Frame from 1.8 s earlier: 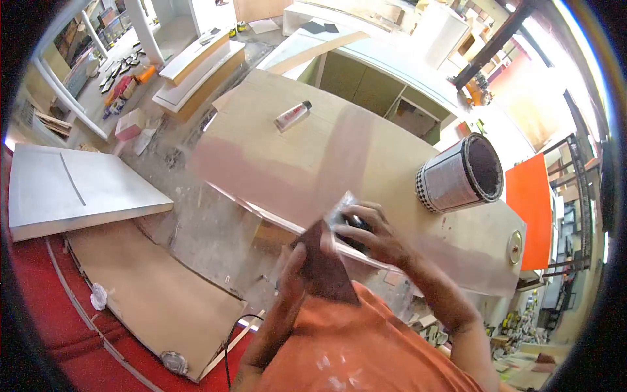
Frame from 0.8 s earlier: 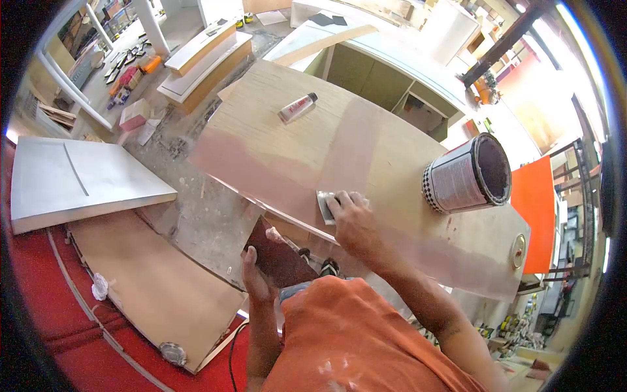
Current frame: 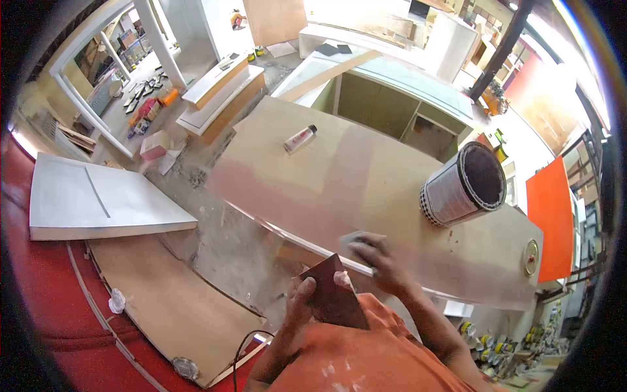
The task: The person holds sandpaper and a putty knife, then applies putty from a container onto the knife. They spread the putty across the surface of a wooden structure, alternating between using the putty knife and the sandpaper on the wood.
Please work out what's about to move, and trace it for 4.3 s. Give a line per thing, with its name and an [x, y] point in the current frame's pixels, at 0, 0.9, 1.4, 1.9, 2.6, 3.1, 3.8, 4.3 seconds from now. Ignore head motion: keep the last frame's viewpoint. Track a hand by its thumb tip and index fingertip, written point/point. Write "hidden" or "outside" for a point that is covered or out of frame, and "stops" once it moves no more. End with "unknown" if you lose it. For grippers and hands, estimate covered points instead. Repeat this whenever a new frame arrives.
dark rectangular putty scraper plate: [334, 292] [288, 276] [270, 292] [271, 293] [262, 306] [269, 304] [258, 257] [282, 276]
rectangular metal putty knife blade: [359, 243] [318, 137] [276, 107] [278, 103] [288, 99] [279, 112] [270, 277] [268, 134]
left hand: [307, 275]/[321, 262] [280, 280]/[285, 273] [250, 295]/[260, 297] [250, 297]/[260, 298] [241, 312]/[250, 304] [245, 308]/[255, 299] [248, 262]/[261, 245] [264, 284]/[264, 269]
right hand: [359, 268]/[354, 253] [317, 138]/[318, 133] [286, 101]/[279, 102] [283, 98]/[274, 100] [292, 98]/[287, 100] [284, 102]/[278, 106] [305, 302]/[268, 284] [294, 134]/[267, 134]

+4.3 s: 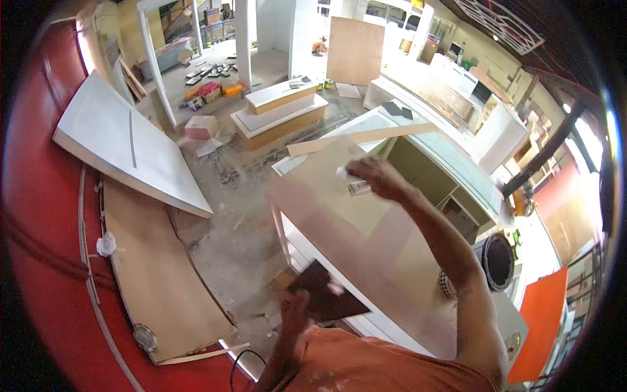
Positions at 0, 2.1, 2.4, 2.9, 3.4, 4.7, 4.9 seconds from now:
dark rectangular putty scraper plate: [326, 293] [340, 279] [367, 306] [307, 299] [285, 284] [258, 316] [248, 307]
rectangular metal putty knife blade: [350, 171] [369, 292] [399, 293] [381, 289] [362, 277] [288, 302] [304, 290]
left hand: [309, 295]/[309, 282] [323, 272]/[342, 263] [348, 299]/[360, 291] [288, 290]/[297, 273] [260, 291]/[267, 280] [233, 318]/[243, 311] [229, 311]/[232, 314]
right hand: [370, 181]/[349, 172] [359, 305]/[362, 282] [383, 299]/[388, 280] [384, 286]/[372, 285] [370, 280]/[359, 271] [295, 309]/[290, 301] [312, 299]/[309, 296]

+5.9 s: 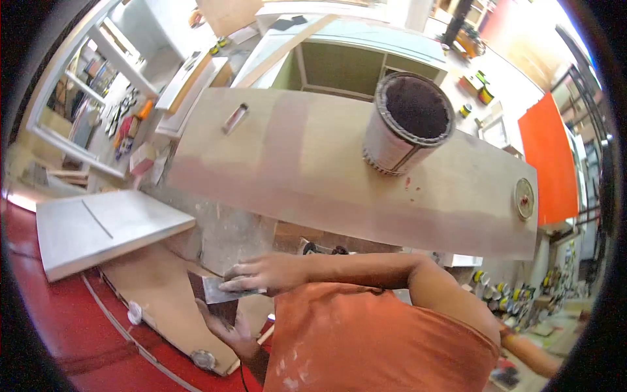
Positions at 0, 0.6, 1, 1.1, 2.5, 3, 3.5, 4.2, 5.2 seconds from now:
dark rectangular putty scraper plate: [211, 299] [270, 258] [357, 220] [364, 213] [435, 317] [415, 307] [397, 300] [430, 313] [428, 346]
rectangular metal putty knife blade: [227, 289] [309, 287] [364, 287] [375, 283] [457, 331] [468, 326] [449, 312] [488, 300] [462, 383]
left hand: [212, 318]/[203, 295] [277, 259]/[287, 242] [351, 212]/[353, 199] [354, 208]/[352, 193] [448, 294]/[448, 292] [436, 298]/[428, 308] [427, 279]/[426, 288] [424, 300]/[431, 294] [437, 339]/[428, 334]
right hand: [255, 286]/[236, 271] [328, 288]/[334, 282] [375, 302]/[376, 293] [387, 299]/[387, 292] [447, 334]/[461, 327] [465, 333]/[465, 317] [449, 320]/[453, 311] [490, 314]/[489, 312] [452, 389]/[453, 386]

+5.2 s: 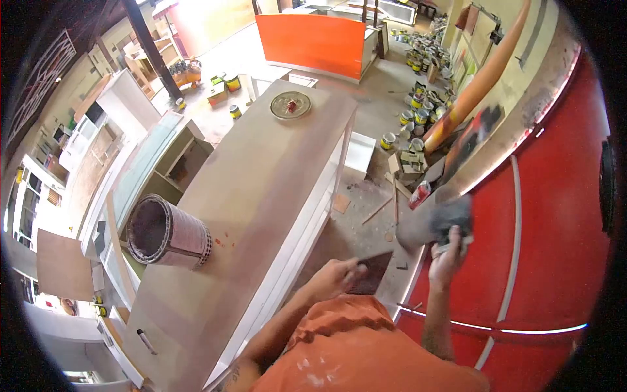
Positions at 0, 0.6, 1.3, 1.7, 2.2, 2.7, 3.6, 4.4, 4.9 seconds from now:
dark rectangular putty scraper plate: [368, 273] [360, 228] [366, 267] [353, 243] [340, 246] [329, 234] [291, 299] [287, 351] [291, 371]
rectangular metal putty knife blade: [450, 220] [396, 253] [410, 209] [382, 248] [395, 247] [379, 247] [346, 285] [369, 276] [285, 297]
left hand: [360, 265]/[357, 270] [340, 220]/[346, 234] [359, 266]/[356, 265] [337, 233]/[346, 233] [325, 237]/[335, 238] [319, 237]/[324, 237] [272, 290]/[280, 292] [287, 349]/[292, 344] [292, 380]/[295, 373]
right hand: [451, 234]/[450, 229] [403, 254]/[400, 252] [420, 215]/[416, 220] [383, 263]/[385, 251] [384, 255]/[384, 243] [383, 257]/[387, 243] [349, 284]/[353, 281] [366, 267]/[365, 271] [287, 292]/[292, 288]

